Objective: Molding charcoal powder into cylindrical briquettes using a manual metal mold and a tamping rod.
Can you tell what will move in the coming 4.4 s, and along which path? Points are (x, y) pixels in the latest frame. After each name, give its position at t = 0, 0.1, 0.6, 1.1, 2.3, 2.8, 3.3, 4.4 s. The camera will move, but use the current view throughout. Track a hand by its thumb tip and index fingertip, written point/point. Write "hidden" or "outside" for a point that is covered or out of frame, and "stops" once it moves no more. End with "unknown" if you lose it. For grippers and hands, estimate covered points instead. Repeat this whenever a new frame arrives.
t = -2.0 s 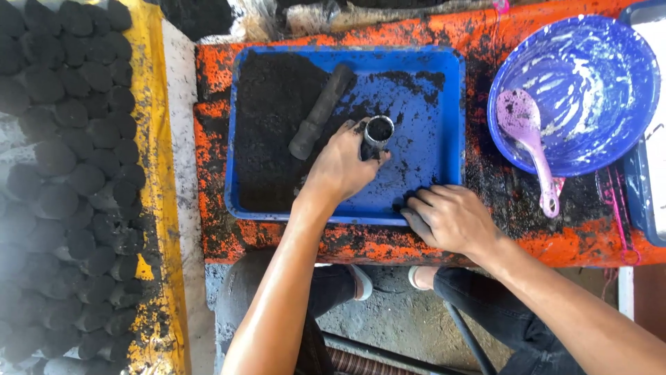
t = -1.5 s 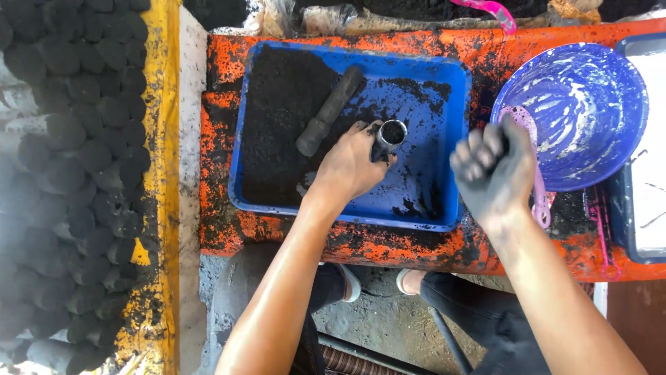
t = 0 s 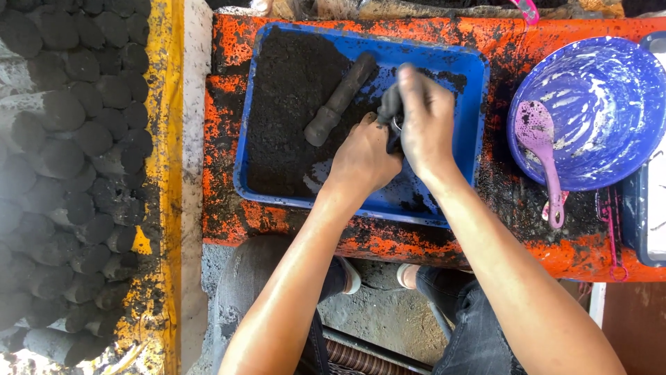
cylindrical metal mold: (395, 131) (398, 130) (396, 142) (404, 139) (410, 149) (412, 145) (409, 147) hidden
black tamping rod: (340, 99) (340, 99) (340, 99) (389, 88) (490, 110) (456, 115) (437, 109) (446, 134)
left hand: (388, 155)/(388, 139) (394, 153)/(394, 115) (399, 163)/(397, 140) (405, 164)/(399, 147) (414, 163)/(410, 151) (409, 164)/(408, 153) (412, 155)/(409, 143) (498, 120)/(486, 137)
right hand: (404, 74)/(390, 110) (393, 76)/(376, 95) (386, 103)/(347, 76) (404, 105)/(400, 71) (577, 46)/(507, 84) (481, 77)/(446, 109) (448, 79)/(421, 100) (453, 106)/(429, 121)

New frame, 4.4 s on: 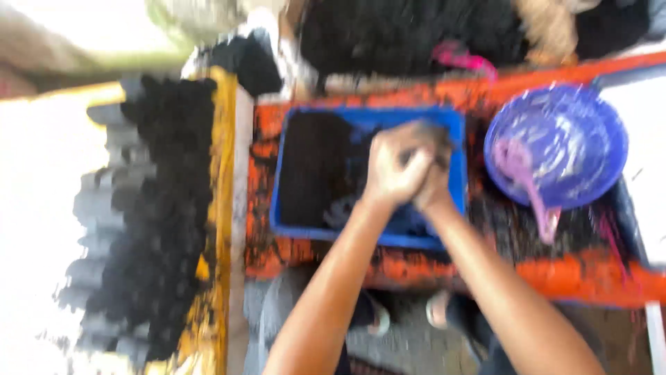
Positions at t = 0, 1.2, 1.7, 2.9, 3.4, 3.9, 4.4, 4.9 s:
cylindrical metal mold: hidden (390, 174) (390, 175) (376, 173) (398, 183) (417, 186) (490, 181) (498, 175)
black tamping rod: (414, 158) (406, 159) (417, 143) (414, 246) (414, 243) (419, 244) (474, 243) (479, 237)
left hand: (432, 145)/(432, 157) (400, 185)/(395, 164) (400, 186)/(394, 161) (385, 145)/(390, 164) (420, 178)/(409, 179) (440, 177)/(429, 180) (402, 153)/(396, 134) (418, 142)/(416, 118)
right hand: (413, 137)/(402, 149) (431, 177)/(396, 145) (422, 153)/(411, 133) (419, 280)/(425, 281) (412, 255)/(408, 264) (422, 226)/(405, 249) (511, 259)/(462, 227) (497, 234)/(465, 225)

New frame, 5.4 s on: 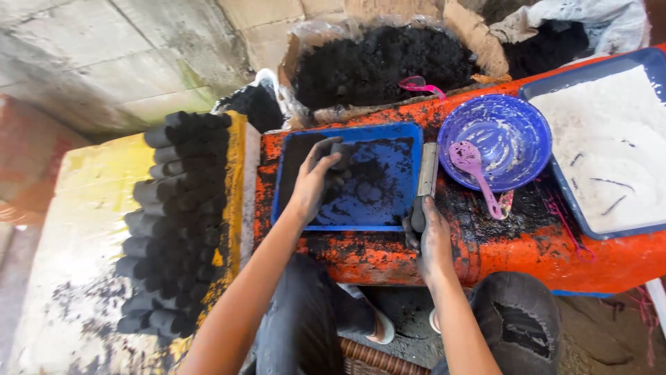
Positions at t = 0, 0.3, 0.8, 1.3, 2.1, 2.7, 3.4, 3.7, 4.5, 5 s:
cylindrical metal mold: (428, 171) (428, 170) (424, 176) (422, 179) (424, 177) (424, 176) (377, 182) (370, 181) (364, 176) (375, 175)
black tamping rod: (419, 214) (418, 213) (416, 216) (413, 216) (413, 215) (411, 216) (391, 220) (383, 216) (385, 203) (391, 201)
cylindrical charcoal briquette: (339, 156) (268, 195) (111, 313) (152, 324) (165, 308) (160, 302) hidden hidden hidden hidden
left hand: (338, 153)/(339, 138) (260, 192)/(271, 187) (125, 325)/(100, 293) (177, 329)/(150, 318) (186, 316)/(160, 309) (188, 324)/(144, 310) (376, 170)/(353, 148) (372, 163)/(363, 160) (358, 151)/(357, 164) (373, 156)/(378, 166)
right hand: (426, 196)/(411, 209) (426, 197)/(412, 212) (426, 197)/(407, 212) (422, 200)/(404, 215) (421, 199)/(403, 214) (416, 199)/(404, 216) (380, 215)/(390, 222) (370, 208)/(378, 222) (376, 208)/(392, 192) (377, 205)/(397, 191)

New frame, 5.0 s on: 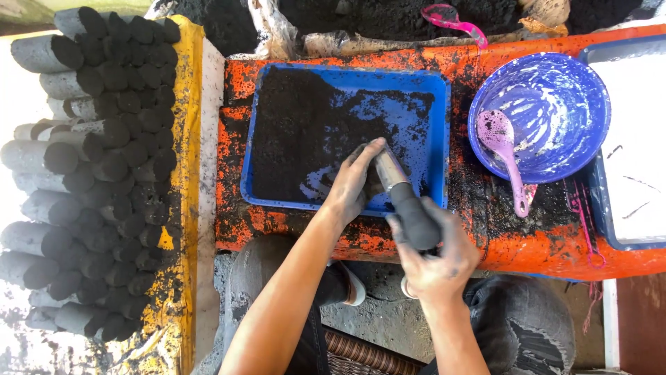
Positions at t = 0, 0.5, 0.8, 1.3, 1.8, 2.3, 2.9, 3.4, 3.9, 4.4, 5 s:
cylindrical metal mold: (387, 167) (385, 165) (410, 162) (404, 164) (421, 174) (402, 175) (390, 184) (382, 195) (359, 128) (262, 99) (264, 101)
black tamping rod: (413, 215) (427, 219) (464, 214) (472, 209) (530, 206) (501, 205) (484, 209) (489, 220) (493, 186) (354, 180) (366, 132)
left hand: (388, 137)/(385, 145) (379, 137)/(377, 139) (394, 147)/(391, 141) (391, 146)/(396, 145) (416, 183)/(412, 128) (383, 175)/(404, 158) (377, 173)/(384, 173) (381, 211)/(397, 202) (382, 134)/(365, 131) (272, 95)/(248, 84) (263, 88)/(243, 92)
right hand: (392, 217)/(424, 201) (407, 230)/(449, 218) (448, 218)/(491, 215) (468, 216)/(500, 210) (576, 212)/(570, 227) (562, 205)/(549, 211) (537, 199)/(524, 215) (541, 216)/(539, 222) (542, 194)/(527, 204) (376, 199)/(376, 170) (377, 152)/(385, 129)

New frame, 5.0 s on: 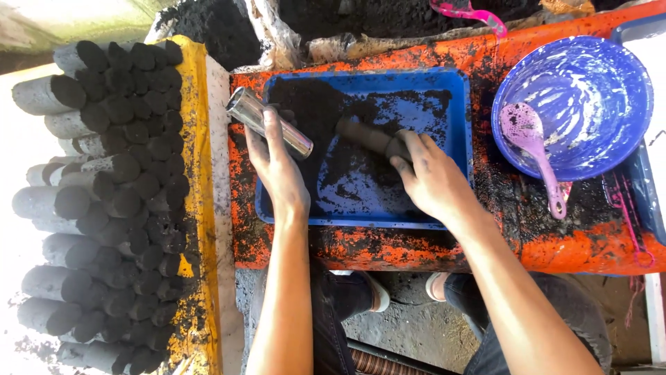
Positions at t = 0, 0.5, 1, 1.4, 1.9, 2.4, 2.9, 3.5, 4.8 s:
black tamping rod: (379, 142) (365, 146) (392, 111) (365, 122) (361, 137) (370, 117) (423, 127) (321, 155) (339, 166)
left hand: (267, 112)/(247, 113) (273, 115)/(254, 108) (269, 115)/(257, 110) (275, 106)/(262, 109) (275, 107)/(259, 114) (274, 109)/(260, 114) (275, 107)/(262, 115) (260, 107)/(253, 117) (276, 105)/(262, 112)
right hand: (393, 163)/(399, 137) (387, 161)/(387, 134) (395, 143)/(409, 123) (369, 152)/(382, 130) (381, 161)/(381, 134) (379, 147)/(392, 127) (411, 156)/(437, 137) (311, 175)/(342, 157) (334, 214)/(337, 149)

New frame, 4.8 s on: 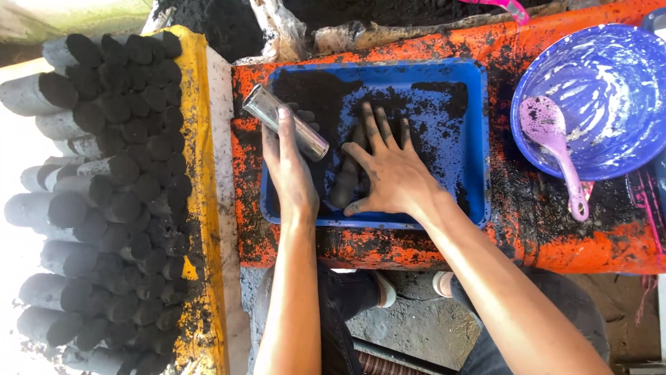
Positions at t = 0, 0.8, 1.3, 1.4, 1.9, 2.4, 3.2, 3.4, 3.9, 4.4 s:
cylindrical metal mold: (286, 123) (273, 120) (277, 121) (276, 122) (272, 120) (273, 118) (274, 118) (276, 117) (286, 117) (291, 117)
black tamping rod: (349, 167) (331, 161) (331, 170) (337, 168) (390, 169) (338, 171) (336, 164) stops
left hand: (282, 105)/(266, 109) (273, 108)/(248, 106) (278, 109)/(253, 108) (278, 106)/(252, 107) (270, 107)/(250, 104) (269, 112)/(249, 110) (275, 101)/(254, 104) (276, 98)/(255, 104) (295, 98)/(266, 100) (301, 97)/(272, 103)
right hand: (343, 217)/(345, 147) (323, 210)/(324, 148) (324, 215)/(317, 157) (333, 219)/(326, 161) (386, 225)/(382, 163) (337, 177)/(332, 153) (354, 196)/(336, 186) (358, 193)/(349, 187) (353, 143)/(343, 116) (417, 130)/(417, 100)

